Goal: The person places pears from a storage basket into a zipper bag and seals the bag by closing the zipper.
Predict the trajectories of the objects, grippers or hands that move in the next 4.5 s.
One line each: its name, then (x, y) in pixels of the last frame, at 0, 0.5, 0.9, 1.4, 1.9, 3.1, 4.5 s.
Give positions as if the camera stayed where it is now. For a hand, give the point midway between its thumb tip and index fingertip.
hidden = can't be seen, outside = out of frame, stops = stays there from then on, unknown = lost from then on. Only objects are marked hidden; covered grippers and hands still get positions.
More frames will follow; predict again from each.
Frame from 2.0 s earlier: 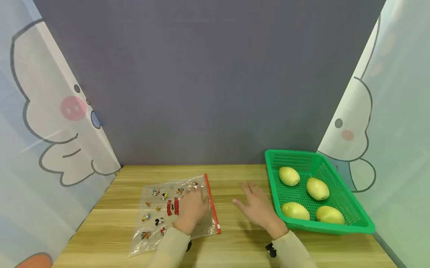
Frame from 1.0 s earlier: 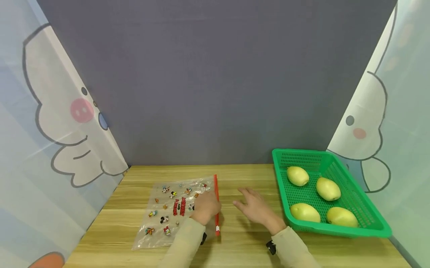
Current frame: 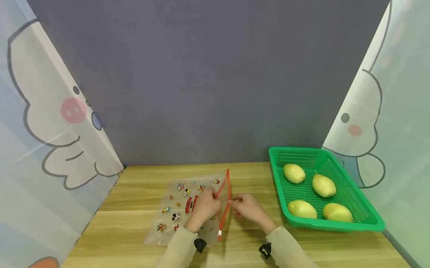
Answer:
clear zipper bag with red zip: (192, 209) (193, 209) (194, 208) (199, 204) (209, 199) (211, 193) (217, 190)
left hand: (217, 204) (219, 201) (218, 199) (219, 190) (211, 181) (189, 178) (200, 175)
right hand: (228, 207) (226, 206) (227, 204) (231, 200) (237, 194) (252, 183) (247, 182)

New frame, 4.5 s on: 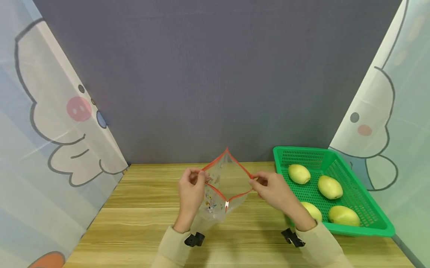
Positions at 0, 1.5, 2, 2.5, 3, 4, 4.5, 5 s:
yellow pear: (311, 211) (311, 211) (302, 209) (302, 203) (303, 197) (289, 182) (279, 179) (265, 177)
right hand: (250, 183) (300, 206) (298, 212) unknown

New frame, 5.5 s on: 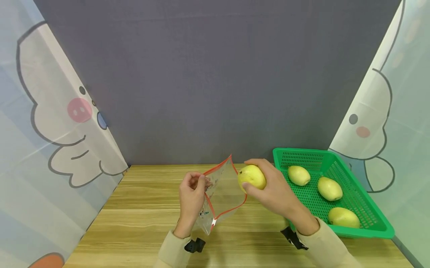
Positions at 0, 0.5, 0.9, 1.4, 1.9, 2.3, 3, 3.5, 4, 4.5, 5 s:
yellow pear: (252, 179) (240, 181) (233, 183) (229, 184) (225, 202) hidden hidden hidden hidden hidden hidden
right hand: (245, 177) (232, 180) (224, 182) (221, 183) (221, 182) (228, 182) (242, 182) (253, 177) (265, 171) (273, 165) (282, 162)

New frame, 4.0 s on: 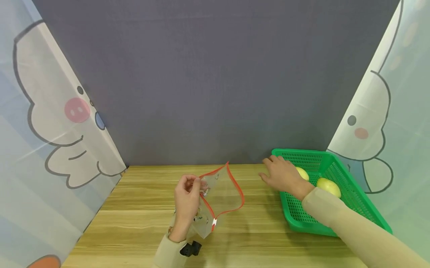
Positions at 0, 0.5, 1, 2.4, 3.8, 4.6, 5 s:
yellow pear: (302, 174) (302, 174) hidden (296, 184) (298, 172) (294, 168) (290, 167)
right hand: (264, 171) (272, 166) (281, 163) (292, 179) (291, 168) (286, 162) (281, 161)

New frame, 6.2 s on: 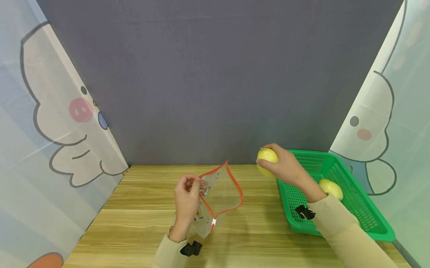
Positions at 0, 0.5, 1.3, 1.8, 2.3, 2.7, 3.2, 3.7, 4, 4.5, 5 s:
yellow pear: (268, 162) (257, 164) (243, 182) (237, 188) (228, 200) (201, 197) stops
right hand: (262, 156) (250, 159) (234, 178) (227, 184) (224, 182) (225, 185) (230, 192) (244, 194) (256, 189) (277, 181) (290, 177)

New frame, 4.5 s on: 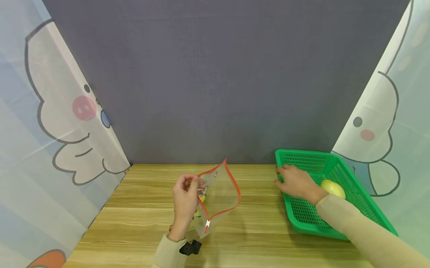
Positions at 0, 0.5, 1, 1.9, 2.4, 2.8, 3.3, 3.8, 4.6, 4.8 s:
yellow pear: (334, 189) (334, 189) (334, 189) hidden hidden (317, 194) (311, 185) (306, 180) (291, 176) (286, 176)
right hand: (279, 181) (292, 177) (309, 176) unknown

